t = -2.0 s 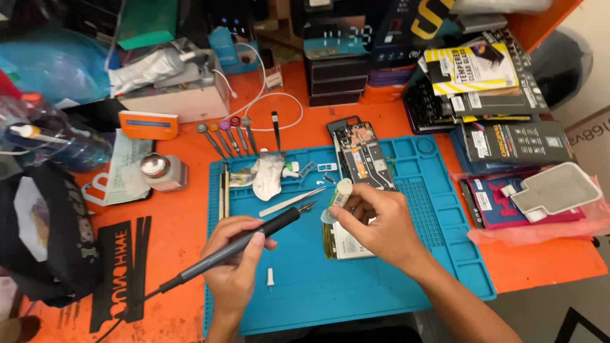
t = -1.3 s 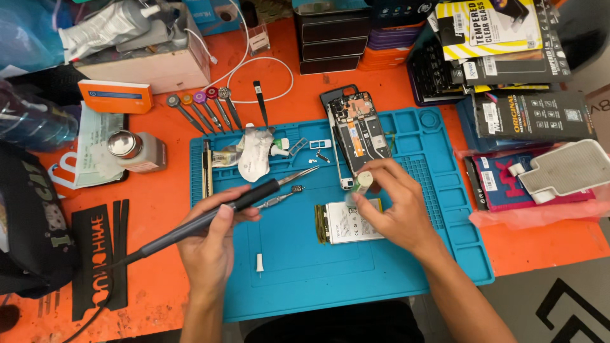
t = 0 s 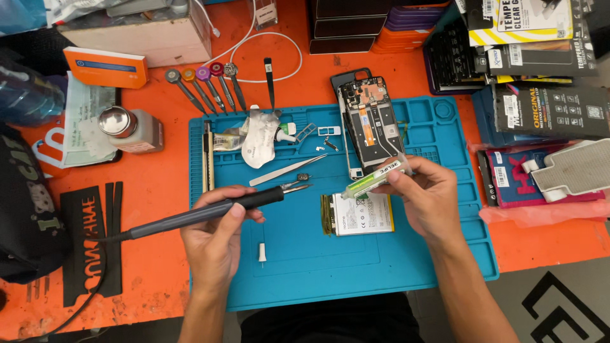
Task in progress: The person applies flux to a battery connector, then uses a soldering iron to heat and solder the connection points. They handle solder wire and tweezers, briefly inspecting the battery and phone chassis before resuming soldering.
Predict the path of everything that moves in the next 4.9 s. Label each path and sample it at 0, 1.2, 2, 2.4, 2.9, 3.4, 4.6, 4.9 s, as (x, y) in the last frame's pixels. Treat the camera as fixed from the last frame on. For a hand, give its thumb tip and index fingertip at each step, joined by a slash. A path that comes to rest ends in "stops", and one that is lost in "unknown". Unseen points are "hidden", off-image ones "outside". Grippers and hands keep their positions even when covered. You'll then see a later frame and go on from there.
grey and black soldering iron: (210, 212) (232, 210) stops
flux syringe with green label: (376, 177) (363, 190) (359, 193) (352, 195) (352, 197) (354, 196) (372, 162) (351, 115)
left hand: (241, 207)/(242, 193) (271, 209)/(270, 202) (277, 211)/(274, 205) (272, 210)/(270, 204) (274, 212)/(271, 205) (273, 211)/(271, 204) (271, 213)/(271, 207) (270, 215)/(271, 208)
right hand: (388, 174)/(385, 170) (354, 204)/(366, 190) (349, 209)/(358, 191) (346, 212)/(355, 196) (345, 208)/(355, 199) (349, 207)/(358, 197) (377, 180)/(373, 147) (339, 135)/(338, 112)

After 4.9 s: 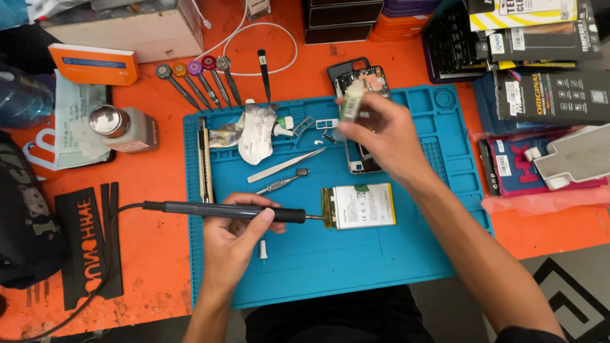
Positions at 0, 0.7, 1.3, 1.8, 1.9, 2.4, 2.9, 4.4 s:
grey and black soldering iron: (234, 212) (232, 212) (232, 208) (226, 212) (227, 217) (242, 225) (243, 212) (241, 218)
flux syringe with green label: (351, 107) (303, 68) stops
left hand: (271, 212)/(271, 204) (268, 210)/(269, 204) (268, 207)/(271, 197) (273, 210)/(270, 197) (273, 212)/(271, 199) (288, 220)/(289, 206) (289, 207)/(291, 200) (291, 216)/(287, 210)
right hand: (338, 128)/(337, 103) (295, 83)/(309, 77) (343, 144)/(341, 129) (351, 231)/(335, 199) (350, 232)/(333, 202) (350, 233)/(338, 188) (346, 234)/(342, 191) (346, 232)/(344, 193)

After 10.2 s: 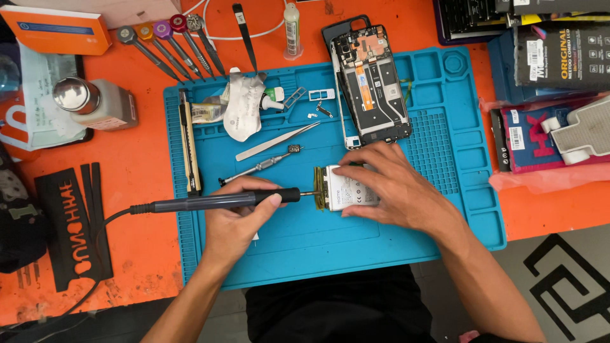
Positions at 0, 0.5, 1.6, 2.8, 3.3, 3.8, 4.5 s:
grey and black soldering iron: (225, 201) (230, 205) (229, 204) (207, 207) (214, 211) stops
left hand: (279, 197)/(277, 188) (282, 199)/(282, 193) (284, 199)/(280, 192) (261, 202)/(259, 195) (270, 207)/(268, 199) stops

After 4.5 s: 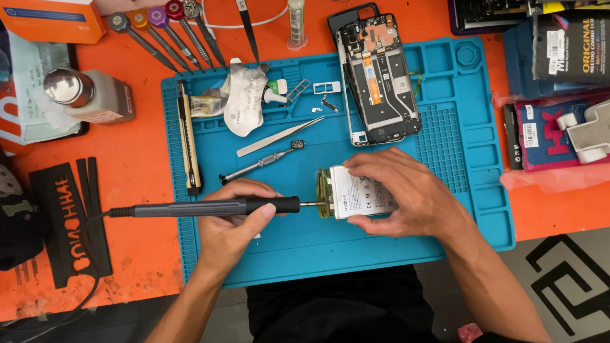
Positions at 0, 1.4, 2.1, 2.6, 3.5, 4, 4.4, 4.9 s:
grey and black soldering iron: (217, 208) (212, 203) (214, 216) (173, 235) (111, 259) outside outside outside
white phone battery with yellow tape: (357, 191) (352, 180) (348, 183) (337, 177) (341, 171) stops
left hand: (277, 206)/(273, 197) (269, 195)/(258, 183) (266, 193)/(258, 180) (217, 208)/(204, 195) (152, 227)/(140, 207) outside outside outside
right hand: (346, 217)/(349, 172) (345, 205)/(341, 168) (341, 206)/(347, 178) (329, 207)/(333, 166) (185, 197)/(169, 183) outside outside outside

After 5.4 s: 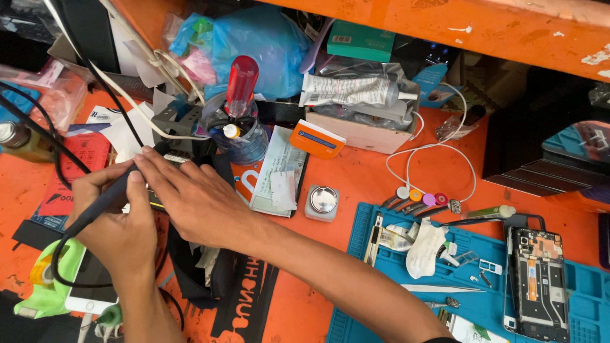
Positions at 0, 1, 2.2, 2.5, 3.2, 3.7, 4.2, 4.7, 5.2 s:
grey and black soldering iron: (105, 200) (99, 169) (124, 169) (121, 167) (176, 169) (176, 169) hidden hidden hidden
white phone battery with yellow tape: (475, 332) (475, 332) (475, 332) (475, 332) (475, 332) (475, 332) (475, 332) outside outside
left hand: (129, 172)/(120, 169) (126, 151)/(118, 154) (134, 162)/(131, 153) (136, 156)/(136, 151) (175, 209)/(163, 193) (367, 293)/(369, 276) outside/(460, 336) outside/(437, 333) (426, 340)/(425, 327)
right hand: (176, 202)/(139, 156) (170, 203)/(136, 150) (176, 203)/(150, 161) (177, 206)/(151, 163) (225, 236)/(208, 197) (398, 315)/(406, 276) outside outside outside

